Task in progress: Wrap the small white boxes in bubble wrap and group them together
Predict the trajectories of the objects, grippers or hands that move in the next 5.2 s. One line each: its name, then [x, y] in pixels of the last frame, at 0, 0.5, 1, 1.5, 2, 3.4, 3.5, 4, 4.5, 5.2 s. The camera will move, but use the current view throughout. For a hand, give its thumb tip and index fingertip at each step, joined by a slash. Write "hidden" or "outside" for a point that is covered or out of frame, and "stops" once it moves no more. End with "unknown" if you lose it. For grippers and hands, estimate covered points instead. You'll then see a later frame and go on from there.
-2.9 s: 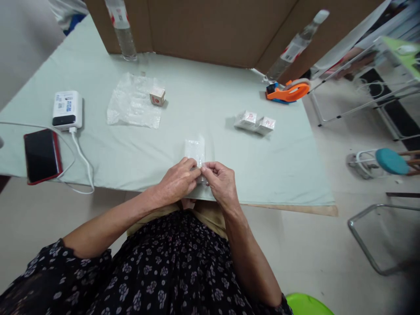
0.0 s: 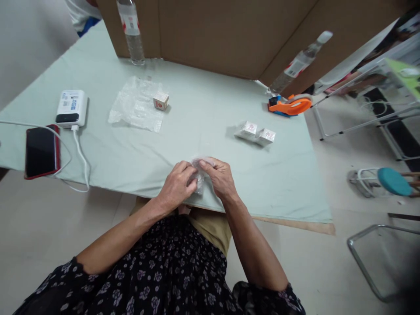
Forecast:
small white box with red logo: [196, 183] [194, 181] [192, 184] [190, 186] [193, 177] [195, 173] [195, 174] [194, 174] [194, 173] [199, 166]
clear bubble wrap sheet: [198, 176] [196, 175] [192, 181] [190, 184] [194, 174] [195, 171] [195, 171] [194, 172] [194, 172] [200, 166]
left hand: [193, 178]/[198, 176] [191, 176]/[192, 176] [189, 178]/[195, 166] [186, 181]/[189, 177] [192, 175]/[190, 171] [194, 172]/[196, 153] [193, 171]/[194, 153] [195, 168]/[196, 156] [194, 165]/[198, 157] [196, 163]/[199, 151]
right hand: [199, 161]/[196, 164] [196, 159]/[193, 162] [195, 181]/[189, 175] [196, 187]/[190, 172] [195, 173]/[190, 168] [202, 156]/[200, 158] [201, 160]/[198, 161] [199, 169]/[193, 168] [199, 171]/[194, 167] [225, 167]/[224, 156]

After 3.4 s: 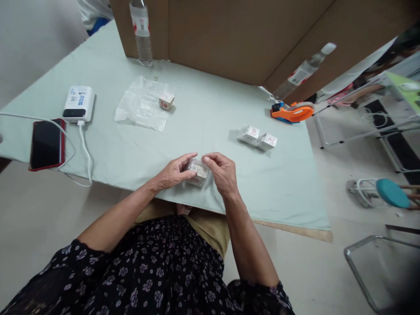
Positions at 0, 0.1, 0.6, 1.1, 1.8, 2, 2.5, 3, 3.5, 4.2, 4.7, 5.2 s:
small white box with red logo: [198, 174] [197, 174] [196, 175] [196, 173] [201, 166] [219, 164] [270, 160] [270, 156] [265, 153] stops
clear bubble wrap sheet: [198, 171] [197, 172] [196, 173] [196, 173] [203, 167] [220, 164] [268, 160] [269, 157] [262, 153] stops
small white box with red logo: [167, 101] [167, 101] [167, 101] [167, 101] [167, 101] [167, 101] [167, 101] [167, 101] [167, 101] [187, 111] [190, 158] [189, 161]
clear bubble wrap sheet: [142, 104] [142, 104] [142, 104] [142, 104] [142, 104] [142, 104] [142, 104] [142, 104] [142, 104] [166, 122] [184, 158] [185, 162]
left hand: [196, 173]/[198, 155] [196, 171]/[197, 154] [198, 168]/[198, 157] [197, 165]/[201, 159] [199, 163]/[202, 152] [218, 160]/[218, 150] [269, 157]/[262, 145] [264, 158]/[259, 149] [162, 142]/[169, 132] [171, 148]/[176, 149] [190, 191]/[194, 190] [185, 198]/[190, 195]
right hand: [205, 157]/[203, 159] [204, 161]/[201, 162] [202, 170]/[195, 168] [201, 172]/[196, 168] [228, 169]/[227, 158] [243, 173]/[245, 164] [270, 166]/[275, 160] [270, 169]/[275, 163] [221, 142]/[219, 138] [186, 116]/[188, 109] [190, 164]/[191, 152] [188, 167]/[189, 156]

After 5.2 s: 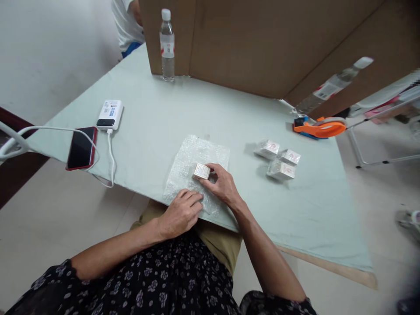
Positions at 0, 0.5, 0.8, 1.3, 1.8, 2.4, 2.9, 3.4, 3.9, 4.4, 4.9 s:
small white box with red logo: [202, 172] [199, 175] [201, 174] [200, 175] [200, 174] [201, 178] [198, 178] [195, 178] [196, 177] [199, 179] [202, 182]
clear bubble wrap sheet: [198, 173] [198, 175] [198, 175] [198, 175] [202, 160] [203, 164] [203, 164] [198, 162] [203, 161] [211, 164] [211, 170]
left hand: [195, 210]/[201, 208] [182, 198]/[185, 199] [182, 199]/[187, 198] [187, 191]/[188, 193] [194, 169]/[193, 171] [198, 169]/[197, 171] [196, 170]/[194, 168] [178, 166]/[172, 161] [185, 169]/[180, 170] [196, 175]/[201, 179] [198, 178]/[199, 176]
right hand: [200, 178]/[202, 167] [203, 172]/[201, 172] [199, 181]/[202, 167] [198, 179]/[199, 168] [206, 183]/[208, 179] [209, 175]/[210, 178] [199, 182]/[195, 176] [199, 180]/[193, 175] [200, 181]/[196, 177] [202, 188]/[196, 180] [222, 188]/[232, 181]

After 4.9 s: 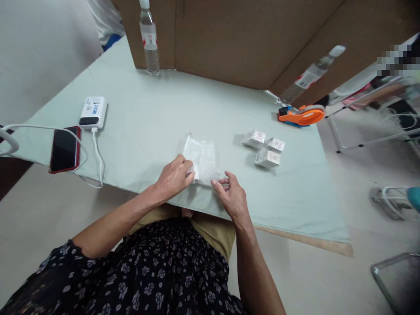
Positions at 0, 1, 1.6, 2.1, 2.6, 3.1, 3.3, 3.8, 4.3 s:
clear bubble wrap sheet: [202, 162] [191, 158] [192, 161] [193, 160] [194, 160] [191, 170] [192, 176] [192, 174] [194, 169]
left hand: [189, 170]/[190, 168] [189, 171]/[190, 174] [191, 172]/[192, 166] [191, 172]/[195, 152] [191, 171]/[195, 165] [190, 172]/[191, 155] [186, 173]/[193, 166] [186, 177]/[194, 167] [194, 172]/[195, 163]
right hand: [213, 179]/[223, 171] [193, 168]/[191, 159] [205, 160]/[206, 150] [190, 145]/[200, 148] [196, 141]/[202, 145] [198, 176]/[192, 176] [198, 180]/[190, 180] [200, 174]/[194, 173] [194, 172]/[195, 168]

